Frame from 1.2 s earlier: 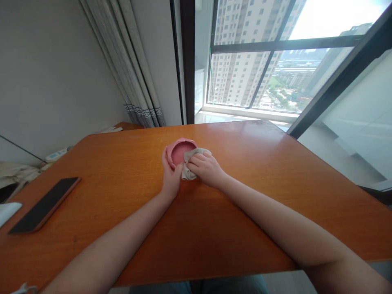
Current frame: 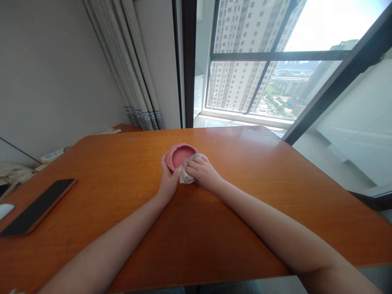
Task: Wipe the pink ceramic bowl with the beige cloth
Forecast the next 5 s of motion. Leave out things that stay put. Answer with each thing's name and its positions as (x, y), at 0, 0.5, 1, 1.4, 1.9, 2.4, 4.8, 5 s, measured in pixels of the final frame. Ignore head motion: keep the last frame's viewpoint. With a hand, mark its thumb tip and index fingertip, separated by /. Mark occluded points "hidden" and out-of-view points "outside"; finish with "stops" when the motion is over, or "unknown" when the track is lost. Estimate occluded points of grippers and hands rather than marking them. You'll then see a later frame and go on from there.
right hand: (187, 171)/(188, 173) (187, 170)/(188, 171) (189, 169)/(192, 172) (192, 167)/(194, 169) (191, 169)/(190, 171) (187, 172)/(187, 173) (197, 170)/(186, 161) (192, 175)/(182, 168)

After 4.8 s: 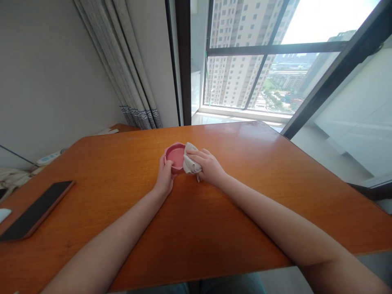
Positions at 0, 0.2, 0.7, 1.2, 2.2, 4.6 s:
beige cloth: (191, 162) (187, 166) (183, 169) (196, 166) (186, 169) (188, 165)
right hand: (196, 167)/(184, 159) (191, 173)/(181, 166) (185, 177)/(177, 164) (193, 170)/(192, 169) (186, 178)/(185, 170) (180, 175)/(180, 176)

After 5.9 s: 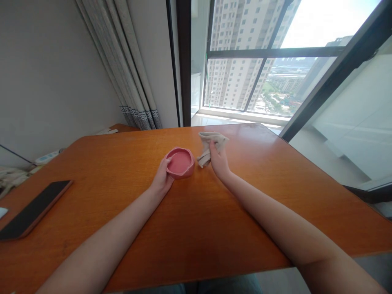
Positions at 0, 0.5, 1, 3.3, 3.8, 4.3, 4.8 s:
beige cloth: (209, 147) (193, 166) (200, 153) (197, 159) (202, 152) stops
left hand: (173, 157)/(173, 152) (172, 156)/(173, 151) (178, 158)/(181, 153) (176, 157)/(177, 149) (175, 156)/(182, 150) unknown
right hand: (209, 141)/(205, 137) (185, 163)/(192, 150) (193, 152)/(188, 149) (193, 155)/(190, 151) (195, 151)/(190, 146) (196, 151)/(188, 145) (198, 152)/(192, 145)

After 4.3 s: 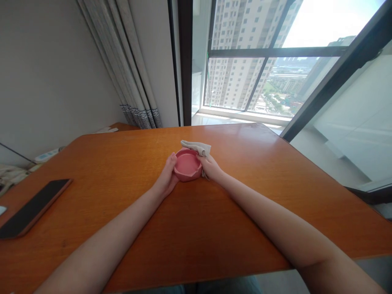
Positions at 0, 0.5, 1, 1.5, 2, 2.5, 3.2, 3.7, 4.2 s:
pink ceramic bowl: (187, 165) (188, 161) (179, 161) (178, 164) (178, 163) (184, 164) (227, 147) (245, 147) (245, 147)
beige cloth: (201, 151) (204, 151) (196, 158) (195, 159) (198, 157) (197, 163) stops
right hand: (196, 151)/(188, 144) (198, 152)/(193, 145) (190, 158)/(190, 147) (188, 161)/(190, 148) (196, 151)/(190, 151) (189, 164)/(186, 146) (232, 144)/(228, 140) (254, 144)/(251, 144) (255, 138)/(256, 135)

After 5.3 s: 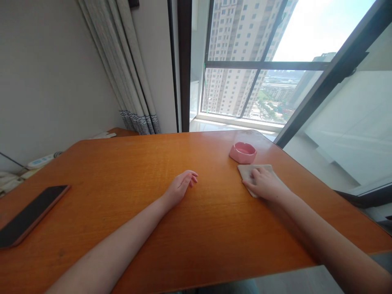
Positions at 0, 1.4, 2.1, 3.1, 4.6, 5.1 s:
pink ceramic bowl: (243, 153) (243, 153) (242, 153) (194, 168) (121, 162) (122, 162)
beige cloth: (257, 177) (256, 182) (256, 182) (256, 182) (238, 176) (196, 182)
left hand: (191, 175)/(198, 177) (191, 185)/(194, 185) (193, 184)/(197, 182) (193, 184)/(192, 179) (139, 159)/(138, 152) (201, 197)/(201, 190)
right hand: (245, 181)/(253, 179) (192, 179)/(185, 180) (240, 155)/(247, 155) (196, 184)/(199, 176) (228, 168)/(228, 167) (217, 161)/(214, 159)

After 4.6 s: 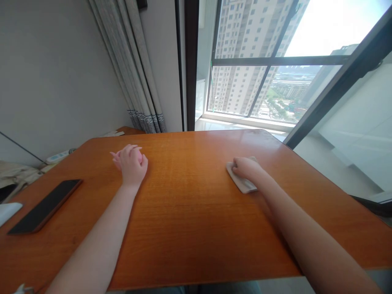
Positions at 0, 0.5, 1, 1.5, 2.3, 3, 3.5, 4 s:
beige cloth: (243, 176) (200, 180) hidden hidden (106, 192) stops
left hand: (145, 156)/(144, 150) (205, 195)/(205, 189) unknown
right hand: (234, 168)/(234, 167) (222, 160)/(219, 158) (218, 165)/(215, 164) (217, 164)/(214, 163) (210, 165)/(207, 164) (199, 165)/(197, 166) stops

